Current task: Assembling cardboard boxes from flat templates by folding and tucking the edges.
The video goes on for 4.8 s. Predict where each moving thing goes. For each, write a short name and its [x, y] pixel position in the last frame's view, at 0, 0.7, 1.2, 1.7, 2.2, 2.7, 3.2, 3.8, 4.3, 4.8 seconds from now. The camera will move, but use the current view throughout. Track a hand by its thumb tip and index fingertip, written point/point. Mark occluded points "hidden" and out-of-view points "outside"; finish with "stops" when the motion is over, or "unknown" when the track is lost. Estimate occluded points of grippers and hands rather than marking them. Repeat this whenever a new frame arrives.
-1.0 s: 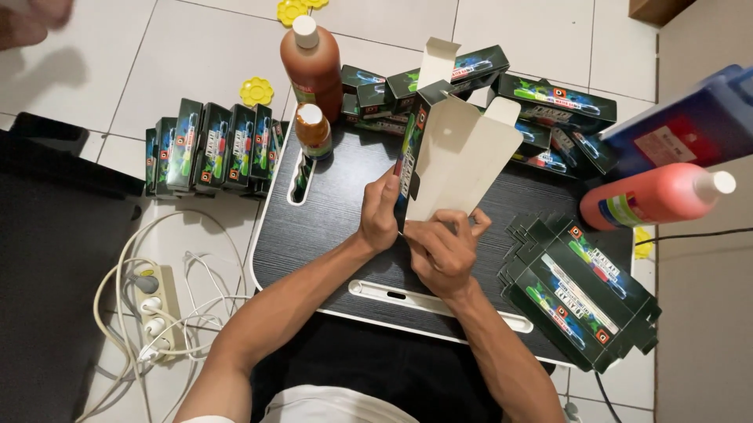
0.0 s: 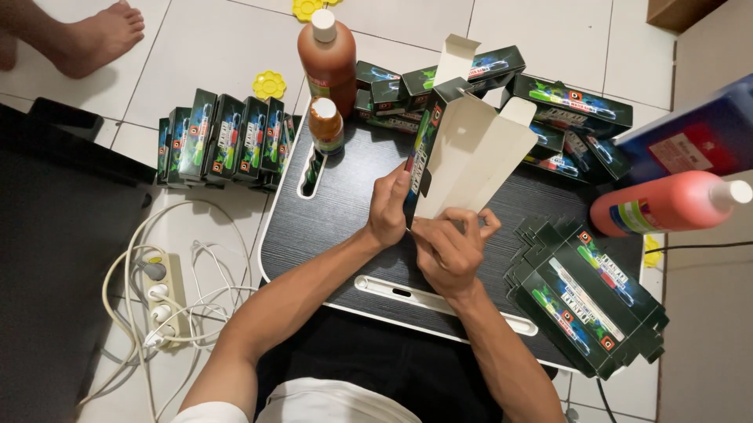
partly folded dark printed cardboard box: [461, 150] [468, 153] [489, 200] [452, 234] [449, 233] [448, 229] [447, 236] [438, 244] [445, 254] [431, 258]
left hand: [405, 169]/[425, 197] [410, 167]/[428, 193] [459, 202]/[465, 198] [462, 208]/[448, 166] [453, 201]/[442, 163] [449, 200]/[439, 160] [439, 189]/[447, 170] [439, 185]/[447, 167] [449, 185]/[454, 183] [447, 180]/[453, 184]
right hand: [418, 215]/[408, 226] [449, 224]/[464, 209] [510, 166]/[525, 149] [468, 178]/[468, 177] [467, 178]/[470, 179] [472, 182]/[473, 180] [466, 186]/[465, 185] [460, 185]/[455, 184] [486, 181]/[491, 169] [459, 194]/[462, 183]

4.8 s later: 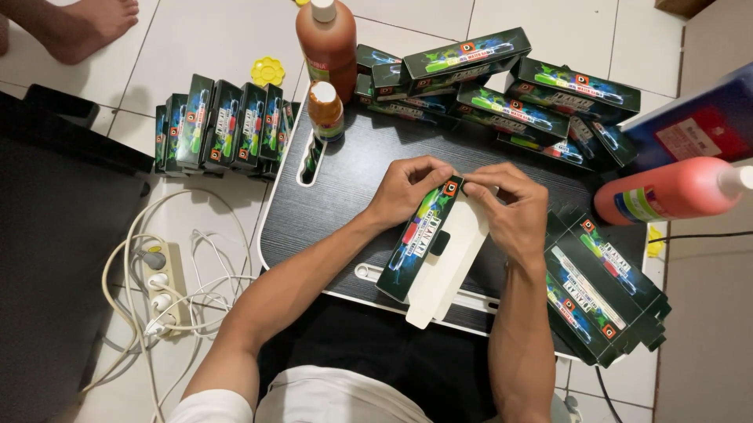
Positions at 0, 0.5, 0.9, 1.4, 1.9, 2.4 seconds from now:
right hand: [463, 184]/[466, 173] [461, 193]/[463, 181] [457, 200]/[459, 177] [461, 191]/[459, 176] [468, 189]/[462, 184] [460, 190]/[460, 179]

